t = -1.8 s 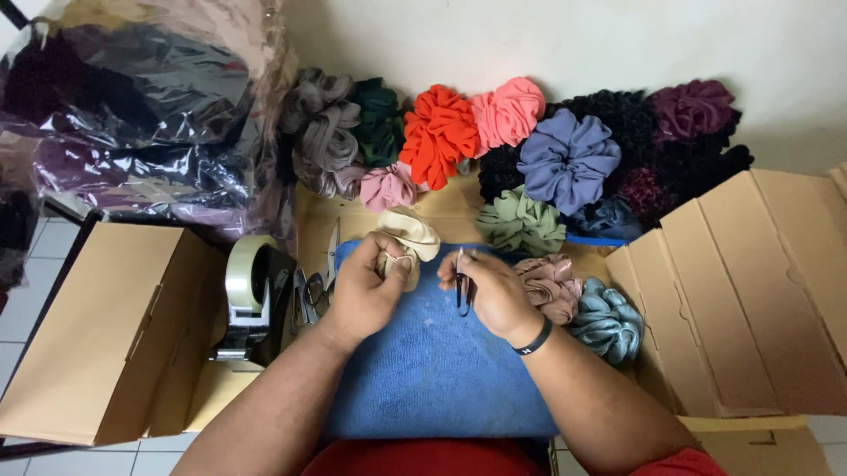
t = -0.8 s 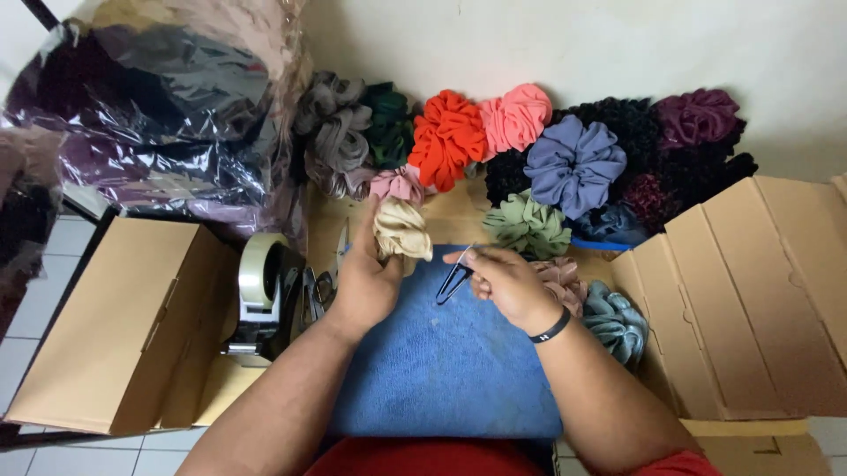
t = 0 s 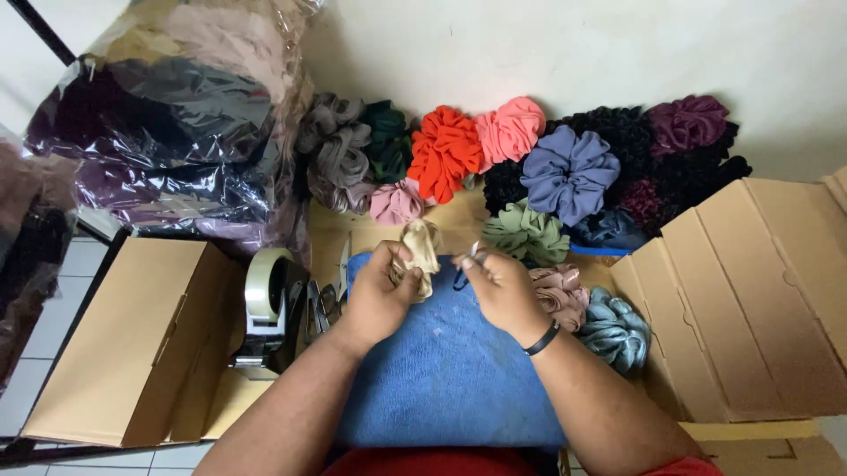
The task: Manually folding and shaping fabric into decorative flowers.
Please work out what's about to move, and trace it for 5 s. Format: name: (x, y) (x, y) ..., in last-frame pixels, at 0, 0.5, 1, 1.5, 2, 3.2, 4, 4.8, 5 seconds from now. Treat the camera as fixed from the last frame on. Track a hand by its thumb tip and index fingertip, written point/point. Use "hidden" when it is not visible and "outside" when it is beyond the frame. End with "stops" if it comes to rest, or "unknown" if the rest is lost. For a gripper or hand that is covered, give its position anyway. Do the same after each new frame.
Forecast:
cream satin scrunchie: (418, 257) (437, 264) (435, 275) (436, 272) (438, 271) (425, 279) (434, 282) stops
left hand: (418, 271)/(412, 263) (432, 287)/(424, 259) (435, 291)/(428, 256) (434, 281)/(436, 271) (423, 273)/(424, 257) (430, 283)/(416, 239) (441, 289)/(437, 249) (437, 290)/(436, 256) (438, 291)/(448, 268)
right hand: (460, 252)/(461, 276) (452, 281)/(440, 297) (460, 265)/(443, 262) (450, 273)/(442, 291) (446, 283)/(437, 277) (481, 261)/(457, 264) (476, 262)/(459, 281) (471, 267)/(456, 269) (454, 280)/(448, 280)

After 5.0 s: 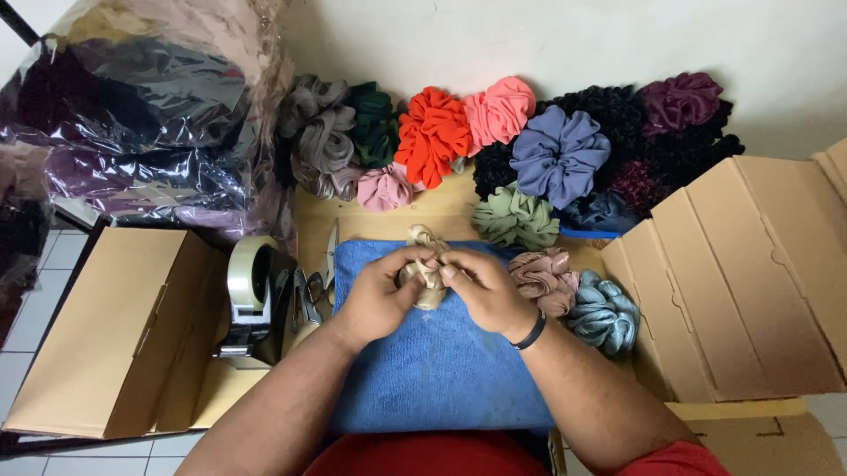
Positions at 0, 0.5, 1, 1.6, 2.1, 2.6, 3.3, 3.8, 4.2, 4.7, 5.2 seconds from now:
black thread snips: (459, 246) (462, 246) (447, 260) hidden hidden (452, 253) (474, 246) (468, 260) (475, 259) (469, 264) (468, 266)
left hand: (426, 277)/(435, 254) (431, 283)/(427, 278) (427, 279)/(429, 264) (440, 285)/(436, 279) (428, 272)/(425, 270) (432, 278)/(429, 232) (418, 268)/(417, 241) (410, 263)/(414, 240) (415, 266)/(418, 242) stops
right hand: (441, 265)/(435, 266) (465, 247)/(447, 249) (450, 262)/(434, 261) (461, 250)/(441, 251) (460, 255)/(446, 262) (444, 253)/(436, 254) (465, 241)/(451, 226) (453, 257)/(450, 240) (456, 258)/(454, 237) (451, 261)/(448, 248) (451, 260)/(447, 252)

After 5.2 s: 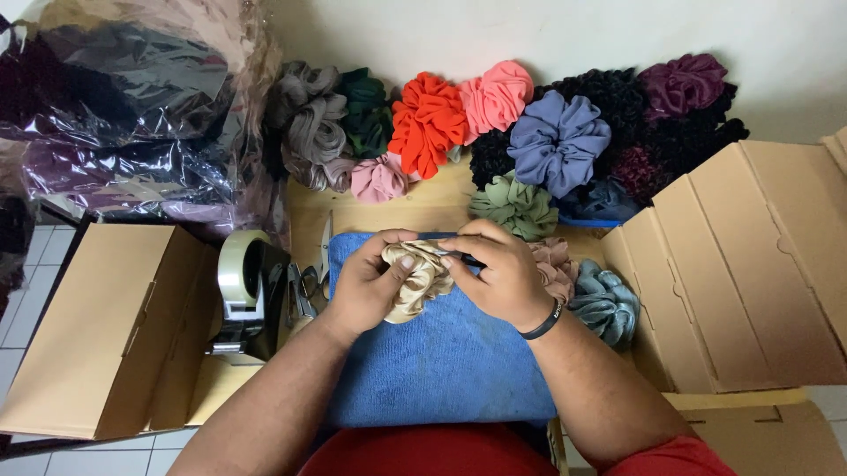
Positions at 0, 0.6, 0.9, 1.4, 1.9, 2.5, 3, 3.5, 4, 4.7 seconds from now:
cream satin scrunchie: (417, 276) (419, 276) (419, 277) (443, 328) stops
black thread snips: (463, 258) (474, 248) (472, 244) (455, 257) (443, 263) (442, 256) (440, 260) (442, 266) (441, 269) (444, 261)
left hand: (413, 260)/(415, 238) (411, 261)/(414, 238) (410, 260)/(417, 241) (422, 264)/(424, 246) (423, 264)/(419, 264) (409, 252)/(409, 248) (417, 256)/(416, 258) (423, 260)/(414, 249) (413, 257)/(414, 261) (398, 241)/(401, 246)
right hand: (446, 252)/(442, 244) (457, 241)/(451, 235) (484, 221)/(461, 230) (457, 238)/(444, 231) (428, 272)/(427, 250) (434, 265)/(435, 251) (431, 265)/(430, 257) (430, 270)/(429, 261) (432, 277)/(431, 265) (440, 269)/(438, 259)

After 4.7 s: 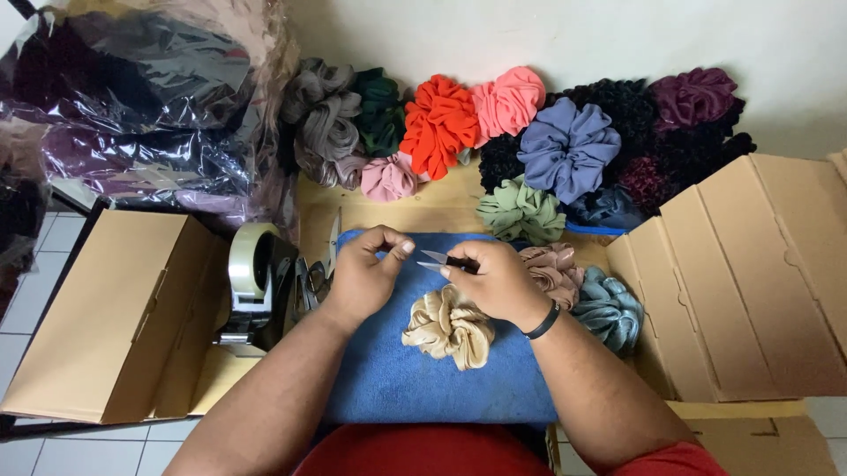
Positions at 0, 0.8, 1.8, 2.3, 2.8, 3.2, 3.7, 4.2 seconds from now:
left hand: (407, 240)/(409, 245) (414, 249)/(413, 254) (425, 252)/(427, 252) (422, 268)/(421, 247) (420, 263)/(421, 250) (425, 265)/(424, 248) (433, 272)/(434, 249) (431, 271)/(433, 243)
right hand: (447, 269)/(445, 260) (448, 258)/(440, 256) (452, 250)/(440, 243) (446, 257)/(442, 236) (450, 255)/(443, 240) (451, 255)/(444, 243) (447, 264)/(440, 245) (442, 262)/(439, 240)

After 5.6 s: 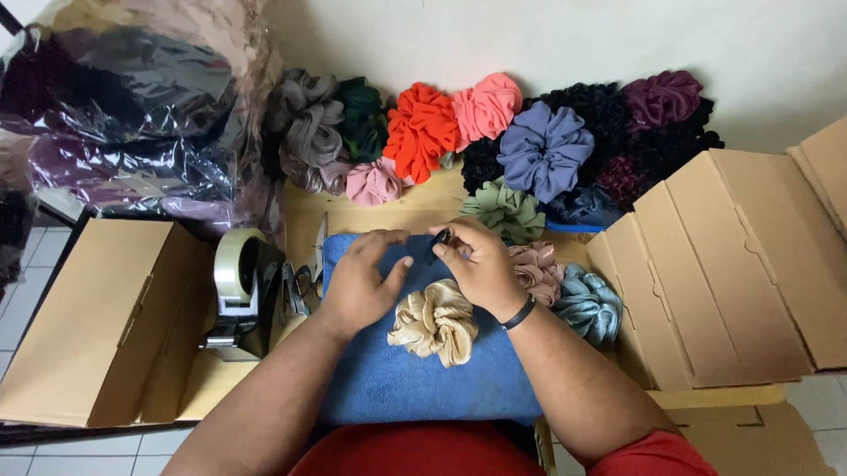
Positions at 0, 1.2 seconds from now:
left hand: (409, 260)/(406, 239) (415, 271)/(419, 252)

